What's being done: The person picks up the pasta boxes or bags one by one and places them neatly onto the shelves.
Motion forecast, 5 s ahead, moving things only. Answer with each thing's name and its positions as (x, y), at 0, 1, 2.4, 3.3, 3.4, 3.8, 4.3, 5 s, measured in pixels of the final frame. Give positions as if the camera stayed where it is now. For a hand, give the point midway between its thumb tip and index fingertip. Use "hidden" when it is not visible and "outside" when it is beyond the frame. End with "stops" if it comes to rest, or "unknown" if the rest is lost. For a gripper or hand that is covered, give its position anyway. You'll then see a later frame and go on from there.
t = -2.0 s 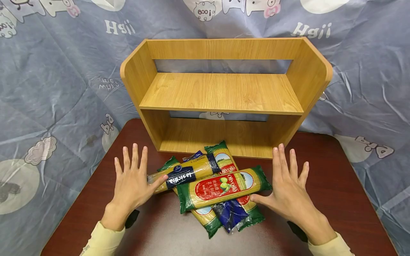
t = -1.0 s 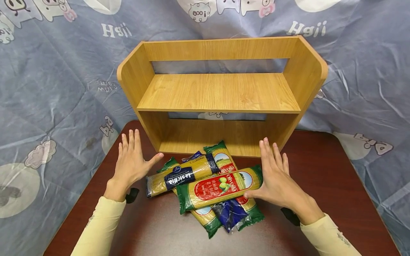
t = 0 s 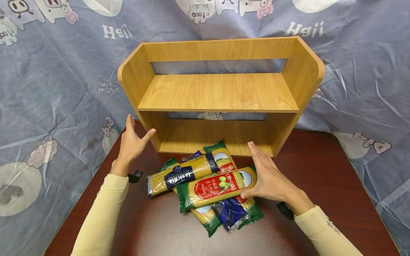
green and red Olivoila spaghetti bag: (221, 187) (221, 187) (221, 186) (222, 186) (222, 186) (223, 187) (228, 186) (237, 177)
left hand: (145, 121) (151, 112) (152, 117) stops
right hand: (249, 169) (243, 171) (240, 183) (243, 187) (243, 187) (245, 188) (251, 189) (260, 184)

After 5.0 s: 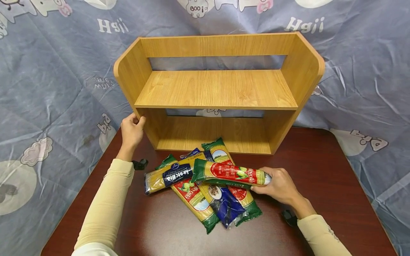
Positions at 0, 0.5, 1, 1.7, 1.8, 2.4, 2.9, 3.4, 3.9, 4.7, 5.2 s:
green and red Olivoila spaghetti bag: (236, 174) (243, 161) (247, 149) (254, 137) (254, 136) (254, 137) (255, 139) stops
right hand: (259, 182) (265, 174) (268, 165) (269, 154) (269, 153) (267, 152) (266, 152) (266, 153) (266, 154) stops

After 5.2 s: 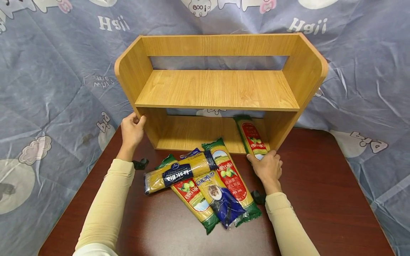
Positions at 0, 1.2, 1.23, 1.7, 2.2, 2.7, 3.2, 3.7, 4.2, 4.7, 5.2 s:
right hand: (264, 155) (263, 150) (263, 150) (260, 151) (248, 153) (236, 156) (224, 155) (213, 157) (206, 160) (201, 161) (200, 161)

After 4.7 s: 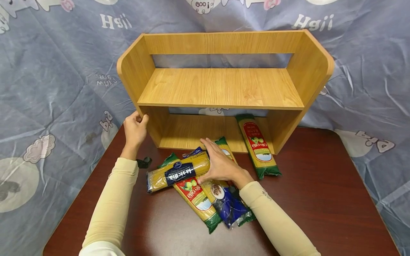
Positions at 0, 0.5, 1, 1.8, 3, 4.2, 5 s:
navy-label La Sicilia spaghetti bag: (183, 172) (183, 172) (183, 172) (184, 172) (182, 170) (185, 167) (195, 166)
right hand: (204, 160) (202, 160) (199, 164) (200, 167) (200, 170) (203, 167) (214, 165)

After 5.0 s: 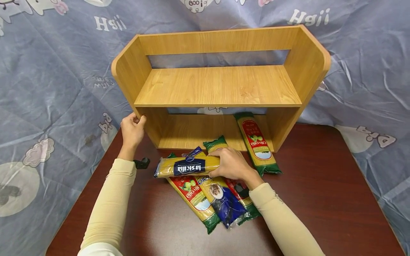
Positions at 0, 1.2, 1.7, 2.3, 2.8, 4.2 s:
navy-label La Sicilia spaghetti bag: (193, 166) (220, 151) (245, 141) (272, 117) (284, 97) (281, 83)
right hand: (213, 165) (243, 157) (268, 152) (294, 133) (304, 113) (304, 96)

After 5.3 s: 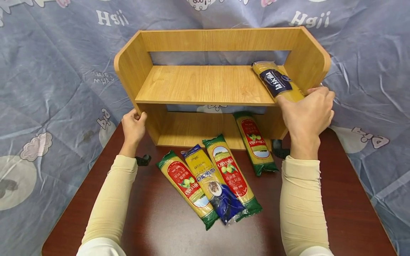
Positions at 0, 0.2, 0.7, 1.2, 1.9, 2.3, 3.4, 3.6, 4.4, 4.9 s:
right hand: (301, 95) (305, 92) (318, 86) (325, 99) (311, 131) (292, 146) (248, 170) (247, 170) (244, 174) (240, 178)

